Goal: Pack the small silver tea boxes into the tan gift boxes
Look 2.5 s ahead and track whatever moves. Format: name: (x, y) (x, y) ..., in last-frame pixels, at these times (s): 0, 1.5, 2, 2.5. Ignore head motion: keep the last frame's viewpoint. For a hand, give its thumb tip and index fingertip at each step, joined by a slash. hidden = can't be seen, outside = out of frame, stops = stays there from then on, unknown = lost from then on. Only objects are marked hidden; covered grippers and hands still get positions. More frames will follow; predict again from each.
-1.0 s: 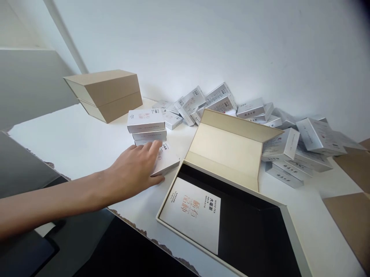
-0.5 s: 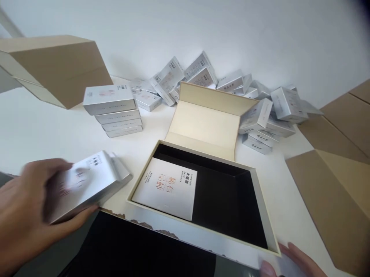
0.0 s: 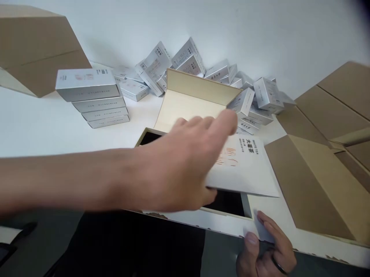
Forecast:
tan gift box: (199, 146) (186, 162) (189, 159) (182, 160)
pair of silver tea boxes: (237, 165) (203, 186) (203, 190) (203, 194)
left hand: (207, 191)/(215, 148) (165, 228)/(180, 175) (162, 199)/(186, 177) (164, 208)/(188, 187)
right hand: (246, 228)/(260, 221) (202, 218)/(192, 161) (208, 219)/(187, 180) (204, 217)/(192, 192)

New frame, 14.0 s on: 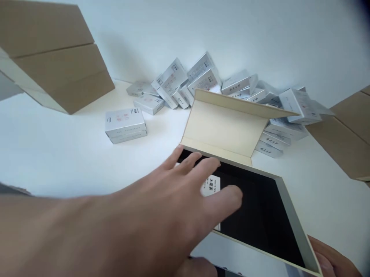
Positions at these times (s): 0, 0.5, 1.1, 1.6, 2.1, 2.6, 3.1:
pair of silver tea boxes: (209, 196) (193, 211) (193, 211) (193, 211) (193, 211) (193, 211) hidden
pair of silver tea boxes: (125, 125) (133, 134) (301, 234) (346, 207) (281, 227) (284, 251) (243, 226)
left hand: (201, 238)/(225, 192) (135, 145)/(141, 121) (259, 234)/(283, 197) (313, 242)/(283, 178) outside/(250, 201) outside/(268, 191) (196, 247)/(220, 185)

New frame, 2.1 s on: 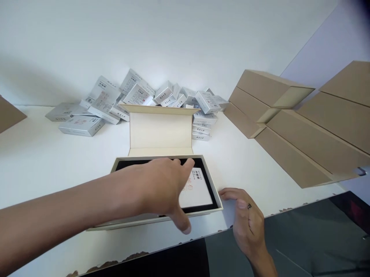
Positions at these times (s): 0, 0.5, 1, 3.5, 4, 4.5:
tan gift box: (162, 181) (162, 181) (156, 184) outside hidden hidden
pair of silver tea boxes: (194, 187) (178, 203) (169, 202) hidden hidden hidden
left hand: (187, 234)/(187, 179) (176, 237)/(191, 167) (143, 238)/(163, 177) unknown
right hand: (238, 198)/(222, 197) (196, 228)/(184, 188) (184, 217)/(173, 200) unknown

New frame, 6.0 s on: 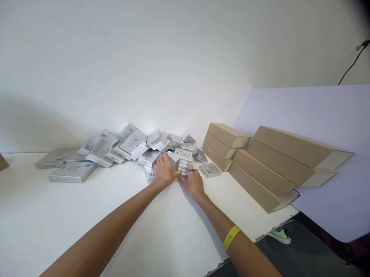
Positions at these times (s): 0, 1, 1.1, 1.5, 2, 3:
silver tea box: (183, 155) (186, 150) (186, 157) (185, 157) (174, 170) (125, 230)
silver tea box: hidden (183, 166) (183, 166) (184, 166) (167, 180) (78, 259)
left hand: (178, 166)/(170, 156) (187, 157)/(184, 150) stops
right hand: (180, 175)/(187, 168) (176, 191)/(182, 185) (176, 192)/(181, 186) (177, 192)/(181, 188) (176, 194)/(179, 187) (101, 256)/(124, 219)

